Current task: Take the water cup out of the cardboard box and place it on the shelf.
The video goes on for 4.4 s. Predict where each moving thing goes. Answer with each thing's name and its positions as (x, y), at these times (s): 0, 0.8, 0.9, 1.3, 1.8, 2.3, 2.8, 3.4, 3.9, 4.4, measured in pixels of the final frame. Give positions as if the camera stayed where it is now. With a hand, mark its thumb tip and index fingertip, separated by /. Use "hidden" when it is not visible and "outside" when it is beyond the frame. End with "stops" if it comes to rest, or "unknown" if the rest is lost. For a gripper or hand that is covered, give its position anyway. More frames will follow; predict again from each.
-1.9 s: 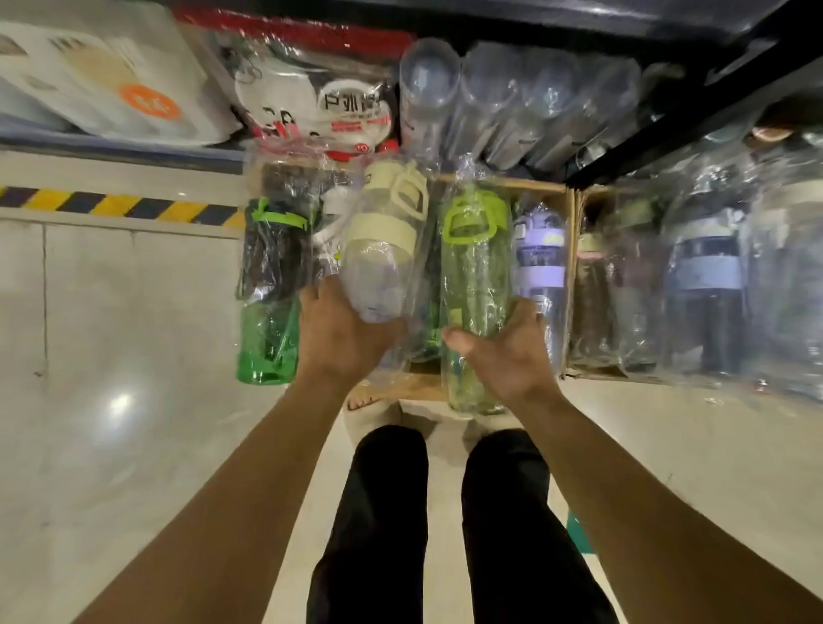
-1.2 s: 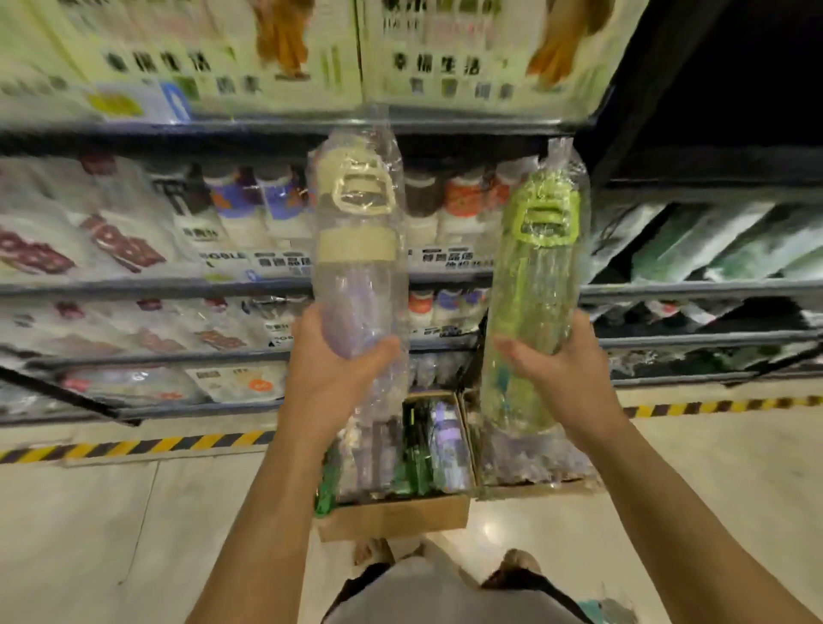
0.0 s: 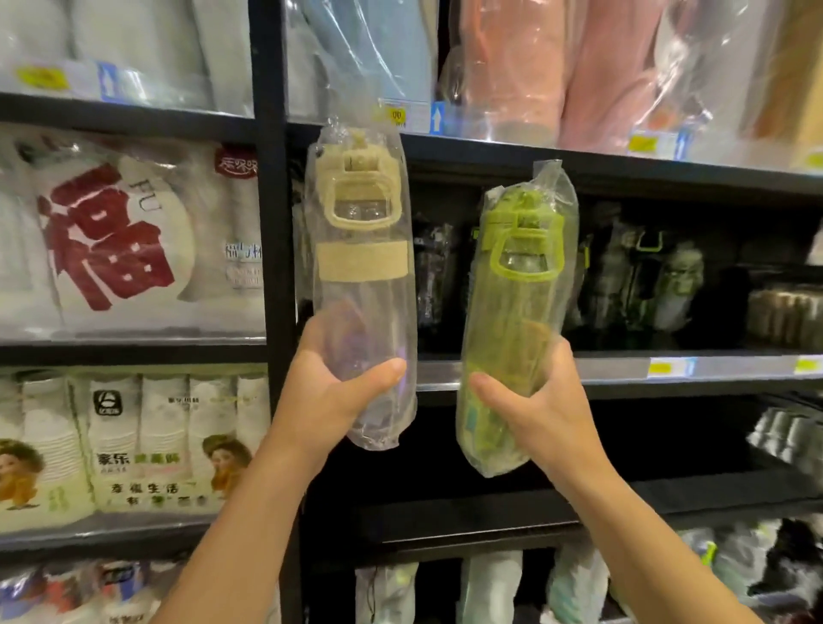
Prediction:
clear bottle with beige lid and band: (364, 289) (365, 265) (364, 264) (362, 275) stops
lime green bottle: (513, 324) (433, 264) (428, 264) (414, 272) (412, 271) stops
left hand: (402, 368)/(358, 308) (386, 301)/(361, 296) (386, 296)/(355, 276) (384, 308)/(340, 279) (384, 300)/(338, 275) (393, 330)/(370, 306) (359, 534)/(323, 498) outside outside outside
right hand: (474, 378)/(515, 325) (414, 294)/(424, 281) (406, 293)/(421, 268) (395, 297)/(410, 272) (396, 296)/(419, 276) (423, 337)/(450, 317) (403, 534)/(425, 470) outside outside outside

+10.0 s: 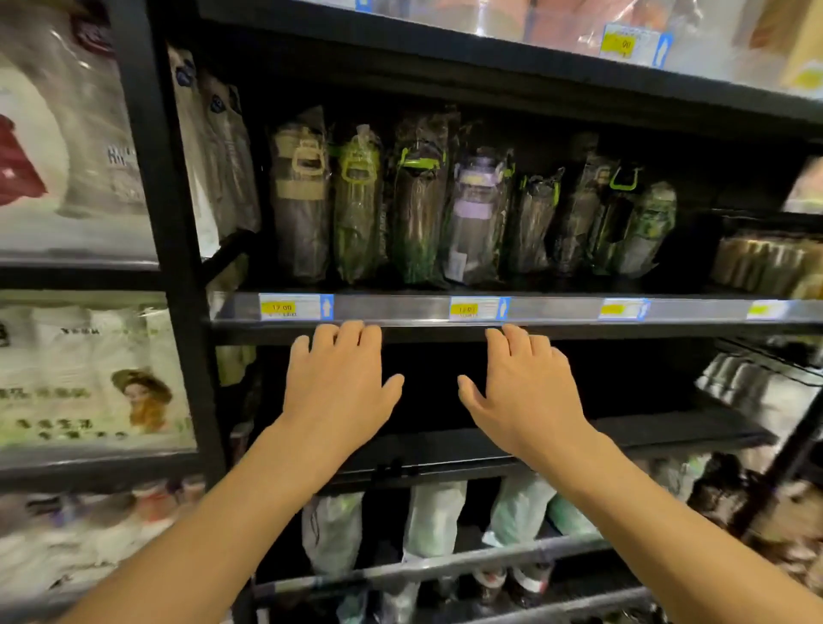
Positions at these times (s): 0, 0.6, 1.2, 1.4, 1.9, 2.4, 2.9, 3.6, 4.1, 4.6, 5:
clear bunny bottle with cream lid: hidden hidden outside outside outside outside outside outside (198, 610) (538, 342) (595, 211)
large black-green sports bottle with lime loop: hidden outside outside outside outside outside outside outside outside (796, 415) (753, 248)
left hand: (406, 372)/(375, 331) outside outside outside outside outside outside outside outside/(206, 570) (570, 429)/(508, 345) (611, 282)/(575, 234)
right hand: (458, 377)/(492, 341) outside outside outside outside outside outside outside outside (698, 479)/(809, 429) (676, 311)/(748, 271)

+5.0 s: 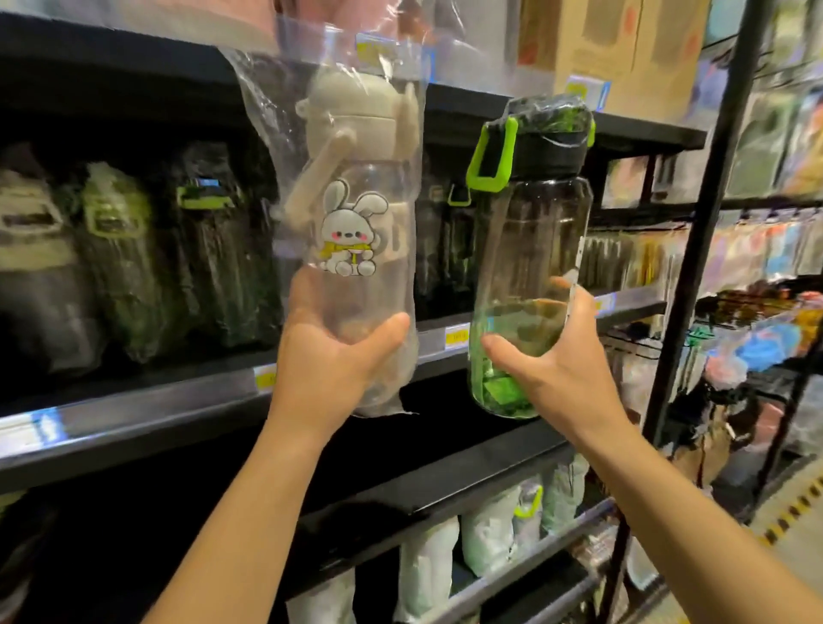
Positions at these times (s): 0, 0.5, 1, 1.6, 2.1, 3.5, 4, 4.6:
clear bunny bottle with cream lid: (356, 239) (378, 228) (360, 247) (361, 251) (369, 248) (372, 262) stops
large black-green sports bottle with lime loop: (530, 260) (478, 209) (438, 231) (424, 241) (427, 236) (398, 318) stops
left hand: (401, 318)/(352, 267) (413, 267)/(369, 233) (388, 275)/(360, 266) (392, 278)/(340, 259) (395, 280)/(356, 273) outside unknown
right hand: (482, 336)/(539, 282) (451, 273)/(477, 229) (421, 264)/(437, 255) (406, 271)/(428, 256) (416, 274)/(441, 256) outside unknown

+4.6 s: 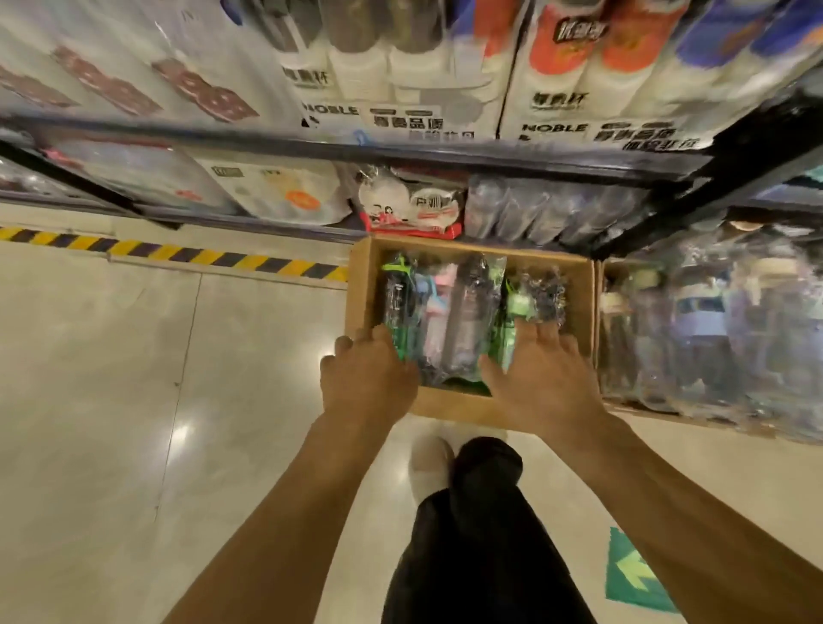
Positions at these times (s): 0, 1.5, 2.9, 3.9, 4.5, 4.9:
grey bottle with black lid and orange loop: (469, 318) (501, 316) hidden hidden hidden hidden
left hand: (408, 356)/(388, 342) (429, 335)/(394, 318) unknown
right hand: (480, 351)/(521, 324) (479, 335)/(502, 300) unknown

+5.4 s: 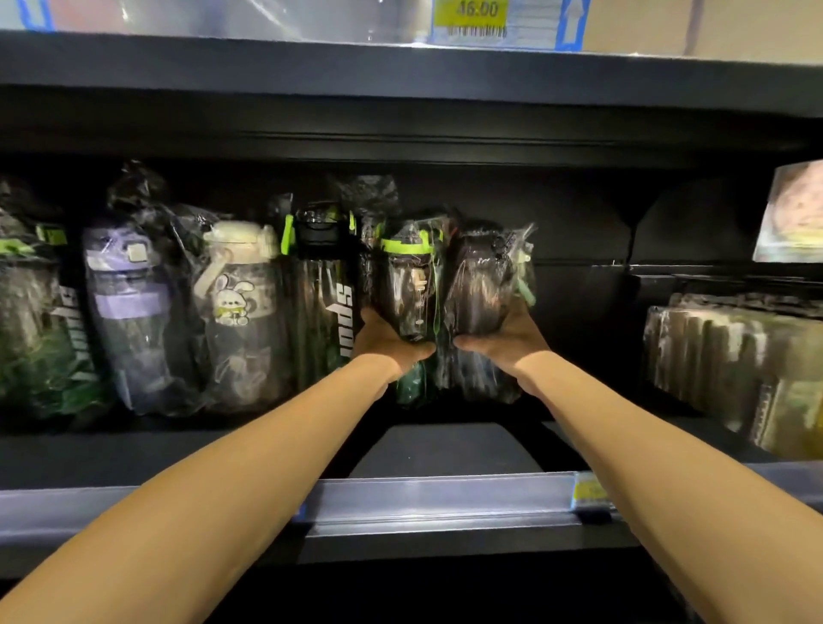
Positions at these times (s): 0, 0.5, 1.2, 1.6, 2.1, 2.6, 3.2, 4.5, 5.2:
black-green bottle with measuring scale: (409, 313) (405, 313) (381, 320) (381, 320) (381, 320) hidden hidden hidden hidden
left hand: (434, 347)/(373, 315) (429, 359)/(366, 319) (317, 435)/(302, 385) outside unknown
right hand: (454, 346)/(490, 307) (455, 343)/(512, 317) (408, 435)/(472, 402) outside unknown

